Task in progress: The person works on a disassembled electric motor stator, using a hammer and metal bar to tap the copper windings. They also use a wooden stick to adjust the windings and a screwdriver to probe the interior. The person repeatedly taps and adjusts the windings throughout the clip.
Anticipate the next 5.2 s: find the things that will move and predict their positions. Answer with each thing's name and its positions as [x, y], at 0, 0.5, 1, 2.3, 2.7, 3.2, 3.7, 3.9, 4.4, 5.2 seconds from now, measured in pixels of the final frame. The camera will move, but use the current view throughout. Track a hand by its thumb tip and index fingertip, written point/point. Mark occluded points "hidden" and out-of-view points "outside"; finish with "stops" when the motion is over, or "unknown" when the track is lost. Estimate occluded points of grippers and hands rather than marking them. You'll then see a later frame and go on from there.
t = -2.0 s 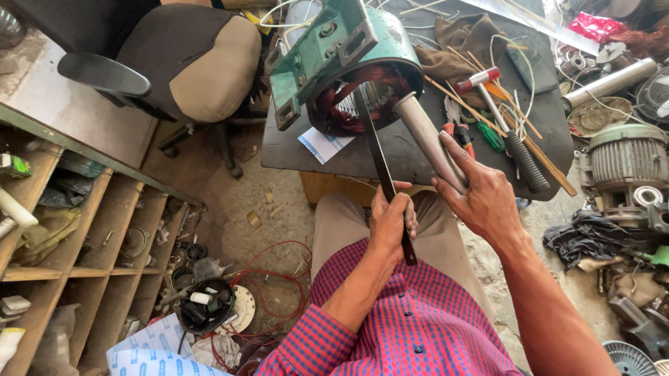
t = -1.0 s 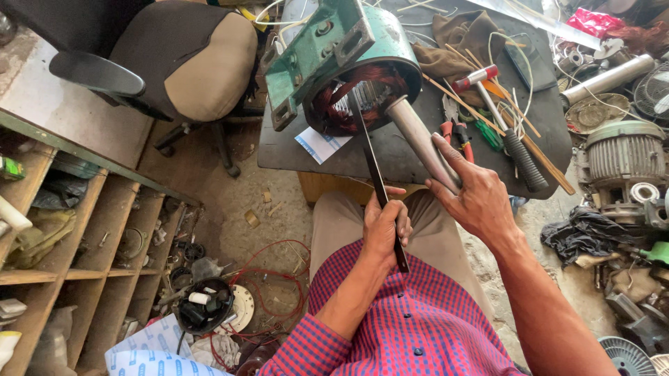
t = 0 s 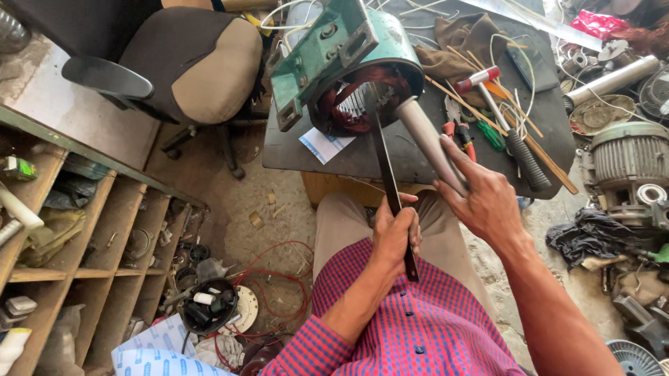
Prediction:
long flat metal blade: [390, 183] [384, 176] [387, 179] [390, 169] [394, 178] [396, 168] [388, 171] [385, 171] [389, 167] [391, 160]
silver metal cylinder bar: [432, 147] [461, 155] [411, 153] [412, 132] [449, 163] [471, 167] [464, 168] [463, 168] [461, 167] [405, 132]
left hand: [411, 210]/[411, 200] [406, 195]/[406, 187] [406, 195]/[408, 187] [411, 188]/[414, 179] [417, 201]/[418, 192] [418, 187]/[420, 178] [403, 186]/[411, 175] [400, 184]/[408, 173] [407, 180]/[411, 171] [410, 168]/[417, 166]
right hand: [436, 185]/[446, 135] [460, 194]/[476, 149] [424, 186]/[423, 141] [427, 171]/[426, 125] [456, 199]/[461, 152] [473, 204]/[486, 156] [467, 206]/[480, 157] [466, 206]/[480, 159] [464, 205]/[478, 157] [425, 165]/[413, 119]

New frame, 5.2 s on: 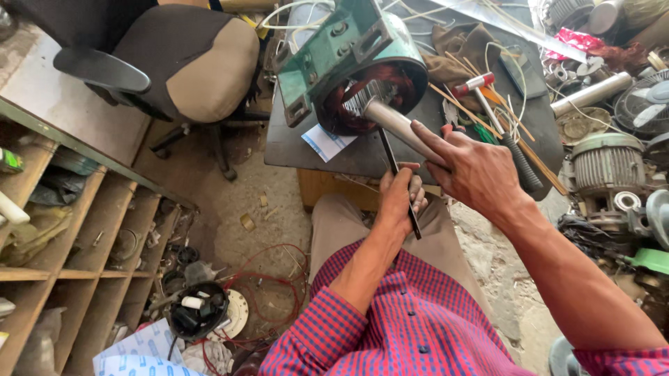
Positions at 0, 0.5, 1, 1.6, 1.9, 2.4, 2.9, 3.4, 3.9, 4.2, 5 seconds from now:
long flat metal blade: [392, 162] [410, 190] [398, 178] [403, 175] [394, 180] [296, 244] [282, 219] [418, 167] [431, 101] [427, 77] [391, 53]
silver metal cylinder bar: [410, 134] [427, 169] [471, 186] [447, 170] [480, 177] [463, 117] [457, 111] [457, 111] [457, 111] [447, 109] [401, 82]
left hand: [411, 169]/[417, 168] [427, 199]/[429, 193] [418, 196]/[423, 188] [423, 199]/[430, 192] [413, 211]/[419, 205] [308, 272]/[309, 267] [287, 261]/[283, 249] [417, 205]/[417, 192] [441, 121]/[436, 118] [439, 95]/[432, 86] [403, 81]/[392, 69]
right hand: [429, 165]/[419, 121] [445, 205]/[440, 158] [478, 222]/[485, 175] [460, 209]/[461, 160] [482, 214]/[497, 166] [472, 145]/[479, 113] [458, 157]/[459, 136] [526, 224]/[527, 208] [527, 146]/[526, 137] [490, 143]/[493, 129] [512, 135]/[511, 126]

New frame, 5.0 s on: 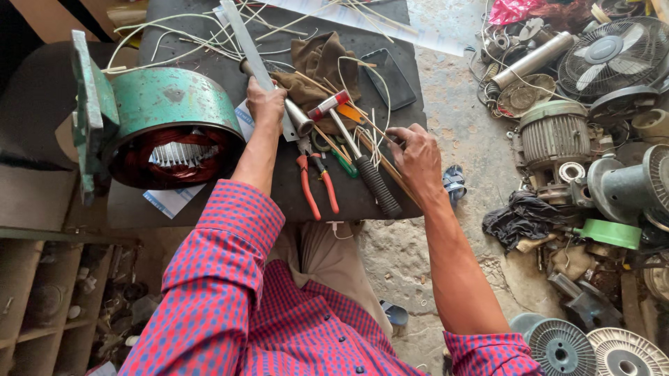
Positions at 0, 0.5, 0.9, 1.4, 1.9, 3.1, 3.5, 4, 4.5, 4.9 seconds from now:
green motor stator with copper windings: [162, 123] [162, 123] [162, 123] [162, 123] [189, 117] [180, 123] [183, 121] [182, 120] [182, 118] [190, 114]
long flat metal blade: [258, 68] [280, 82] stops
short wooden stick: hidden hidden hidden hidden [357, 173] [221, 145] [219, 146] [218, 145] [224, 144] [224, 142]
left hand: [284, 93]/[269, 83] [298, 100]/[254, 72] [289, 193]/[271, 160] [106, 216]/[78, 205] [109, 167]/[74, 147] [140, 194]/[89, 177] [141, 193]/[88, 177] [140, 192]/[87, 177] [139, 188]/[82, 172] [144, 169]/[97, 164]
right hand: [390, 143]/[389, 133] [358, 150]/[352, 141] [352, 156]/[351, 148] [352, 149]/[354, 144] [353, 177]/[361, 175] [231, 147]/[232, 140] [228, 149]/[231, 146] [227, 151]/[229, 143] [229, 147]/[231, 141] [232, 149]/[234, 141]

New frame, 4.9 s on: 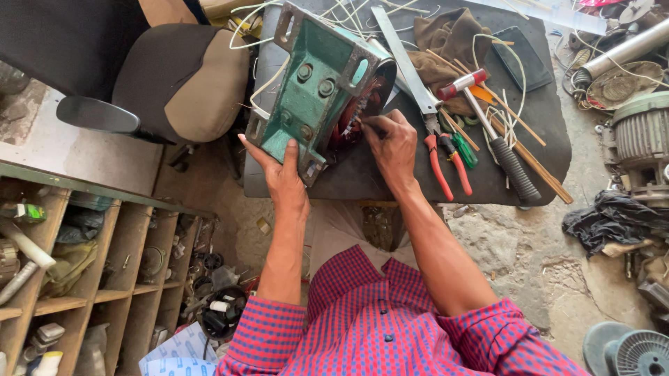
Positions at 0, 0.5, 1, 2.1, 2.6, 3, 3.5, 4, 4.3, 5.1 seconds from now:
red-headed mallet with black grip: [492, 135] [492, 135] [492, 135] [492, 135] [492, 135] [492, 135] [493, 138] [507, 133] [416, 191] [385, 191]
short wooden stick: [360, 119] [358, 122] [374, 120] [361, 119] stops
left hand: [293, 141]/[242, 135] [294, 142]/[244, 134] [295, 143]/[244, 134] [295, 143]/[245, 134] [296, 143]/[244, 132] [298, 134]/[245, 123] [299, 146]/[243, 137] [311, 156]/[249, 152] [310, 152]/[248, 145] [313, 149]/[251, 143]
right hand: [364, 126]/[366, 118] [363, 128]/[365, 120] [378, 124]/[375, 118] [363, 122]/[366, 113] [365, 125]/[365, 115] [364, 123]/[366, 113] [484, 153]/[496, 128] [502, 157]/[511, 132] [411, 211]/[426, 180] [375, 207]/[391, 178]

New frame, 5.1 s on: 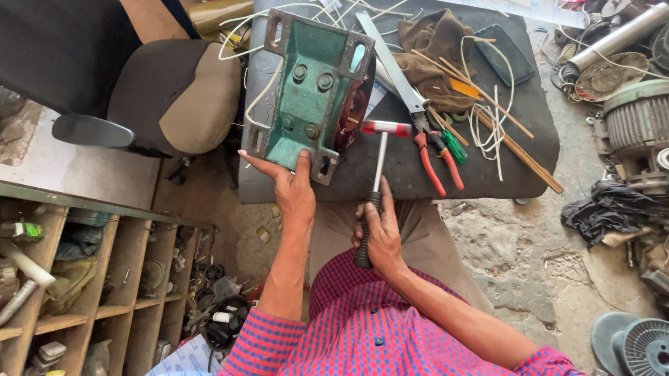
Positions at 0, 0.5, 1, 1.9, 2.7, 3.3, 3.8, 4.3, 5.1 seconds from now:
red-headed mallet with black grip: [375, 190] [369, 191] [369, 190] [376, 186] [367, 184] [363, 184] [365, 184] [427, 137] [461, 113]
left hand: [303, 153]/[241, 151] [303, 151]/[240, 150] [303, 153]/[242, 153] [304, 151]/[242, 149] [302, 152]/[244, 151] [303, 152]/[243, 152] [304, 152]/[242, 150] [300, 148]/[237, 146] [271, 115]/[231, 89]
right hand: [368, 207]/[382, 177] [363, 207]/[378, 177] [366, 206]/[383, 176] [363, 206]/[381, 174] [356, 202]/[378, 169] [351, 202]/[371, 168] [355, 202]/[374, 167] [427, 176]/[426, 138] [458, 138]/[459, 123]

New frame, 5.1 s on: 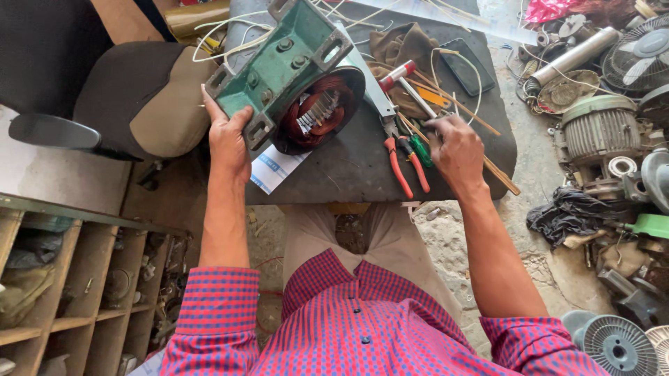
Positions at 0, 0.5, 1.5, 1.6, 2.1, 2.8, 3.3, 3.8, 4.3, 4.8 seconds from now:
green-handled screwdriver: [418, 146] [442, 149] [358, 149] [359, 150] [355, 150] [357, 137] [353, 136] [350, 155] [357, 140] [360, 129]
left hand: [247, 109]/[207, 84] [259, 130]/[248, 108] [256, 139]/[248, 117] [257, 139]/[246, 116] [264, 133]/[246, 110] [269, 130]/[247, 109] [270, 129]/[248, 107] stops
right hand: [429, 137]/[430, 122] [449, 157]/[447, 132] [365, 155]/[359, 142] [365, 157]/[359, 143] [360, 161]/[353, 145] [363, 143]/[357, 133] [360, 143]/[357, 134] [357, 167]/[352, 149] [364, 148]/[359, 136] [366, 134]/[362, 128]

